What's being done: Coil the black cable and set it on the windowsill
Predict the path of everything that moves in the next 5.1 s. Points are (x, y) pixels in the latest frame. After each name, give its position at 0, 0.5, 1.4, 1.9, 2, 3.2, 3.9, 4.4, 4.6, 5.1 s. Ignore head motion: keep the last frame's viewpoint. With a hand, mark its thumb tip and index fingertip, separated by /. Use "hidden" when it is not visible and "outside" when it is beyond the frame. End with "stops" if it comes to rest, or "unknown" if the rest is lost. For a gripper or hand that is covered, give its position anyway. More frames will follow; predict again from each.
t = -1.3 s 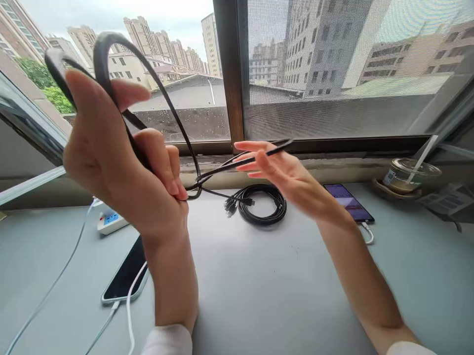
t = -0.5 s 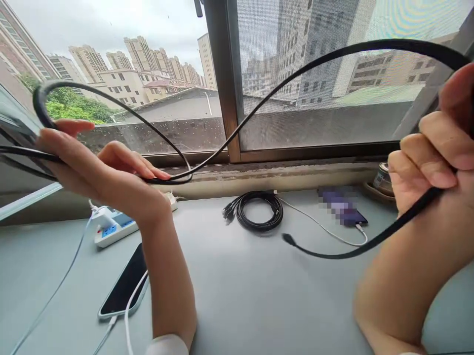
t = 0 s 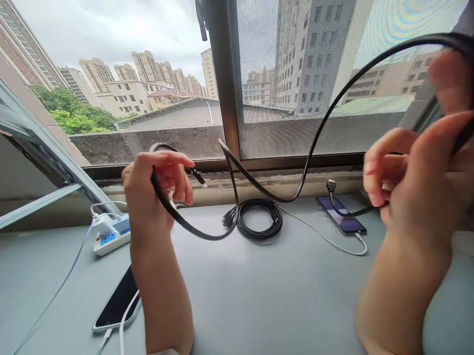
black HDMI cable: (270, 192) (282, 192) (280, 188) (281, 190) (291, 188) (298, 181) (304, 184) (304, 182) (318, 170) (281, 147)
left hand: (169, 156)/(192, 165) (238, 174)/(252, 194) (197, 147)/(221, 144) (230, 139)/(253, 158) (243, 148)/(260, 174) (260, 166)/(238, 202) (281, 178)/(273, 198) (304, 207)/(306, 243) unknown
right hand: (454, 117)/(429, 68) (287, 209)/(314, 118) (325, 149)/(305, 137) (284, 176)/(282, 151) (298, 170)/(294, 146) (314, 154)/(321, 133) (322, 152)/(309, 131) (333, 166)/(335, 123) unknown

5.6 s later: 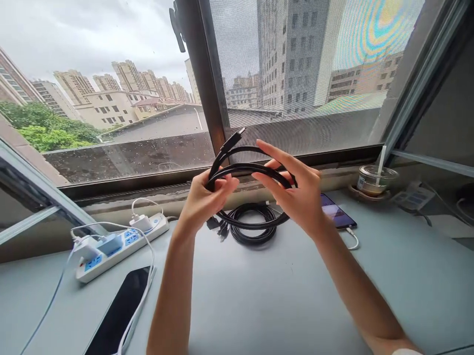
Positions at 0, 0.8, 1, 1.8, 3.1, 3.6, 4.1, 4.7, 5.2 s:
black HDMI cable: (252, 182) (247, 180) (254, 182) (267, 193) (272, 190) (259, 200) (269, 193) (253, 189) (252, 192)
left hand: (241, 175)/(227, 190) (213, 160)/(218, 195) (210, 159)/(225, 194) (244, 165)/(241, 195) (237, 157)/(260, 158) (254, 171)/(253, 201) (273, 188)/(267, 175) (250, 182)/(240, 151) (239, 171)/(244, 175)
right hand: (256, 175)/(257, 146) (266, 167)/(265, 164) (270, 168)/(266, 166) (259, 175)/(263, 164) (264, 173)/(269, 163) (254, 182)/(255, 175) (267, 163)/(272, 161) (250, 187)/(254, 163) (249, 187)/(255, 177)

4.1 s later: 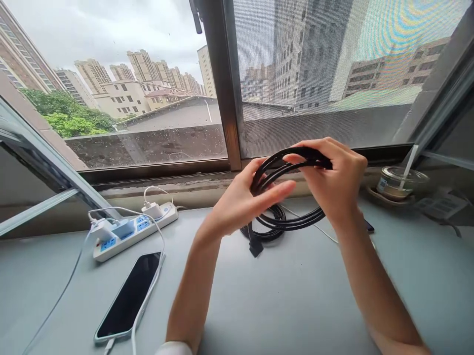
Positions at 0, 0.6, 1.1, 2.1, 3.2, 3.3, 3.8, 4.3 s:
black HDMI cable: (287, 187) (272, 181) (271, 184) (265, 205) (260, 217) stops
left hand: (296, 182)/(286, 168) (270, 173)/(259, 139) (261, 160)/(262, 167) (259, 177)/(250, 186) (248, 203)/(239, 204) (247, 202)/(239, 205) (251, 197)/(247, 199) (259, 202)/(250, 199)
right hand: (287, 154)/(292, 153) (270, 180)/(274, 153) (269, 179)/(275, 168) (269, 182)/(265, 177) (278, 192)/(281, 196) (280, 189)/(283, 196) (269, 207)/(275, 211) (270, 206)/(279, 203)

